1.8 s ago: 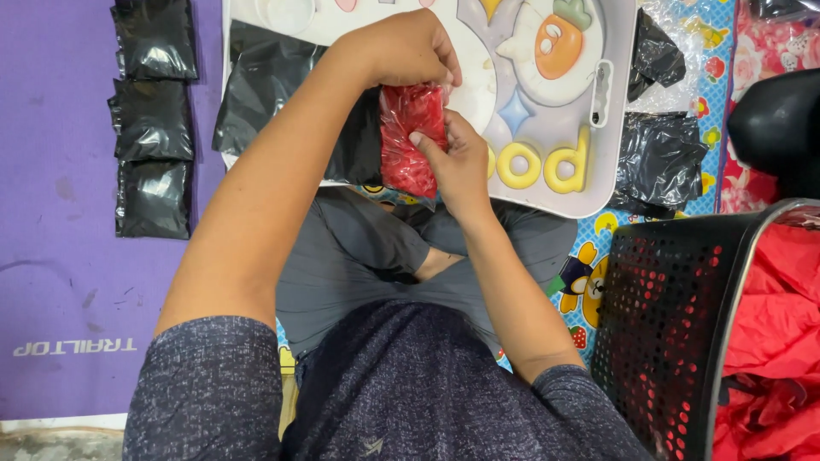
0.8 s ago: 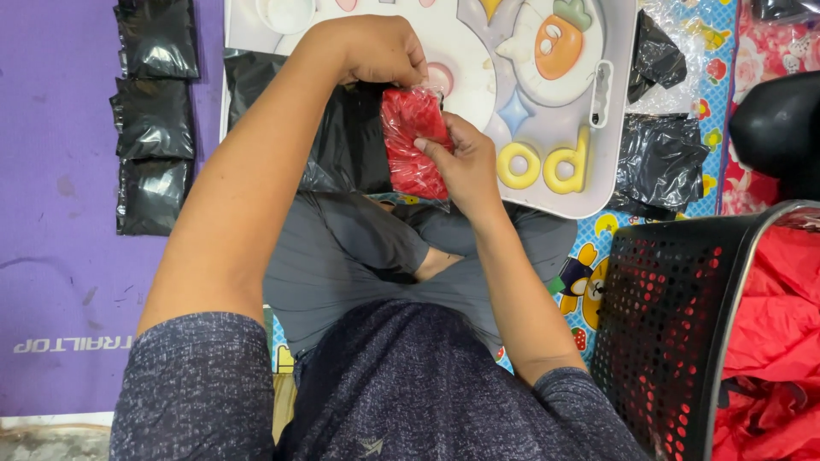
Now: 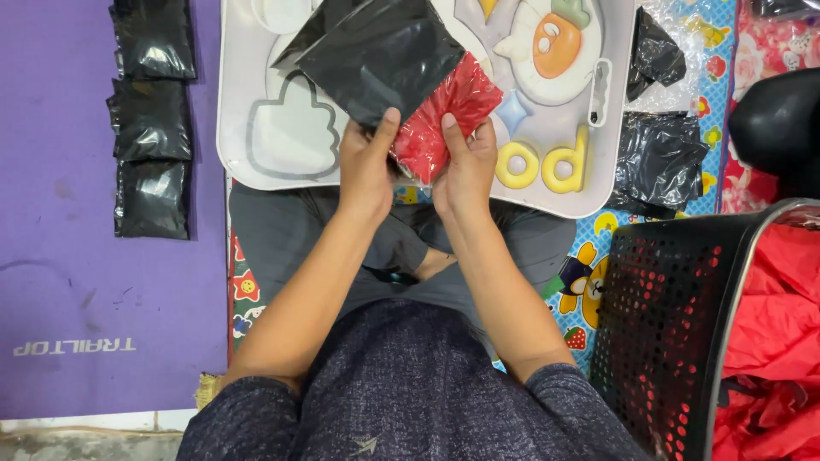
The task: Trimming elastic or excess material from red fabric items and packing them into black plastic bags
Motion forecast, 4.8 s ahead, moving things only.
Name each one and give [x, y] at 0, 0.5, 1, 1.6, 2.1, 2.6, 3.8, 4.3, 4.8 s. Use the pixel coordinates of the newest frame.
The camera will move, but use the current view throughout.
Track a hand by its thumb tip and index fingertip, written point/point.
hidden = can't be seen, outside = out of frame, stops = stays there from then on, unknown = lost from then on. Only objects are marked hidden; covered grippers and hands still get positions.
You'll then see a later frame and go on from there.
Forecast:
red fabric item in clear wrap: [446, 115] [462, 113] [463, 113] [467, 111] [491, 119] [438, 166] [505, 121] [504, 123] [435, 146]
black plastic mailer bag: [378, 58] [389, 64] [414, 53] [399, 59] [372, 48] [379, 52] [460, 59] [414, 49] [455, 54]
left hand: [396, 110]/[369, 103] [420, 123]/[408, 106] [413, 151]/[409, 119] [434, 181]/[433, 149] [481, 101]/[486, 67] [468, 125]/[476, 112] [451, 186]/[459, 178] [504, 125]/[518, 85] [528, 146]/[524, 153]
right hand: [451, 114]/[465, 102] [462, 116]/[467, 109] [456, 127]/[472, 114] [455, 123]/[474, 107] [450, 146]/[476, 112] [448, 157]/[451, 149] [489, 121]/[506, 106] [473, 128]/[479, 116] [475, 135]/[478, 123]

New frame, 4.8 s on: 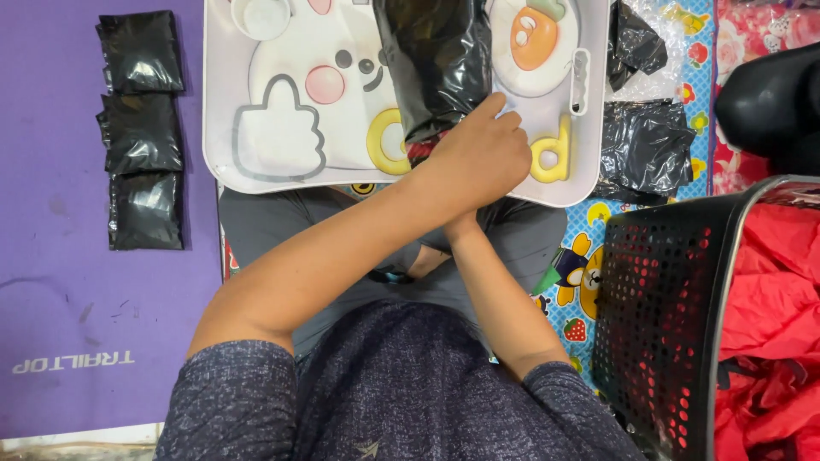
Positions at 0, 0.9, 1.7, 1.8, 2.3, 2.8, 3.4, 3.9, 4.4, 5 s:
red fabric item in clear wrap: [422, 150] [493, 118] hidden hidden hidden hidden hidden hidden hidden hidden
black plastic mailer bag: [436, 58] [434, 64] [437, 58] [441, 58] [465, 64] [446, 77] [477, 79] [498, 80] [509, 87] [476, 88]
left hand: [513, 146]/[509, 153] [441, 185]/[441, 181] [489, 131]/[491, 126] [481, 135]/[481, 122] [437, 172]/[440, 159] [420, 110]/[415, 88] [469, 130]/[435, 64] [541, 201]/[527, 190] [462, 182]/[452, 188] [544, 178]/[527, 182]
right hand: [461, 137]/[463, 125] [471, 117]/[490, 98] [473, 128]/[468, 131] [474, 126]/[473, 122] [494, 110]/[497, 96] [497, 116]/[498, 101] [523, 173]/[523, 156] [533, 182]/[532, 164] [532, 190]/[530, 170] [530, 189]/[525, 167]

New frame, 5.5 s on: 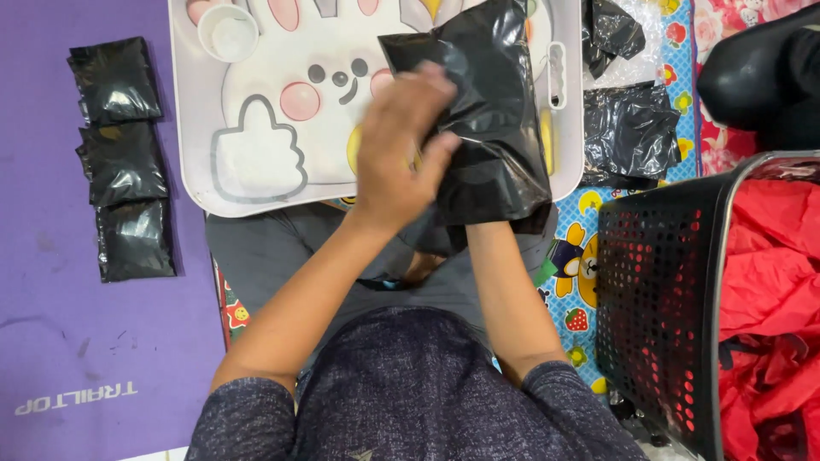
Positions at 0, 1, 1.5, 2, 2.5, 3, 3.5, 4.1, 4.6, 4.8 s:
black plastic mailer bag: [484, 118] [430, 137] [394, 93] [411, 85] [391, 51] [395, 47] stops
left hand: [464, 148]/[446, 99] [368, 139]/[366, 92] [343, 109]/[318, 89] [356, 134]/[356, 95] [400, 119]/[390, 61] [413, 117]/[398, 63] [416, 121]/[396, 66] [427, 131]/[400, 69] [425, 128]/[396, 65] [416, 122]/[399, 65]
right hand: [512, 183]/[503, 161] [471, 112]/[452, 80] [506, 82]/[491, 48] [405, 132]/[434, 84] [409, 127]/[413, 70] [407, 121]/[408, 72] [416, 125]/[412, 71] stops

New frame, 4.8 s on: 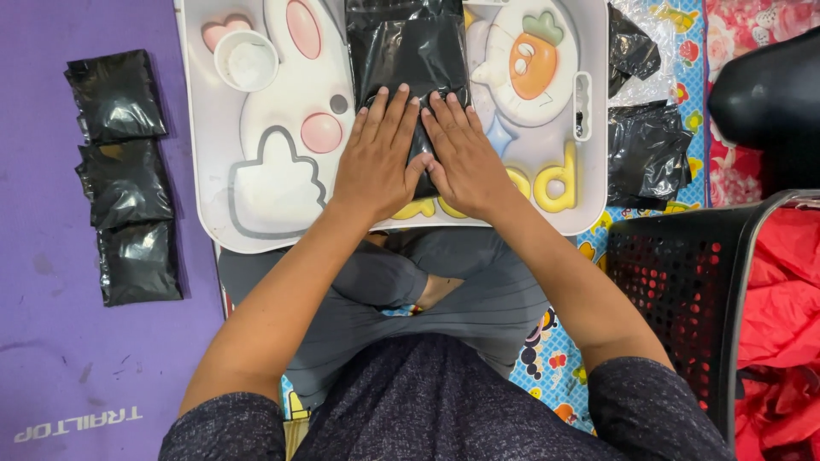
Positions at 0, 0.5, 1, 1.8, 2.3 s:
black plastic mailer bag: [413, 79] [408, 84] [411, 86] [414, 107] [415, 141]
left hand: [429, 156]/[412, 101] [417, 151]/[412, 99] [416, 159]/[422, 111] [416, 171]/[415, 131] [376, 229]/[410, 185]
right hand: [429, 162]/[427, 110] [428, 162]/[426, 112] [427, 164]/[424, 114] [434, 224]/[428, 147] [453, 245]/[436, 179]

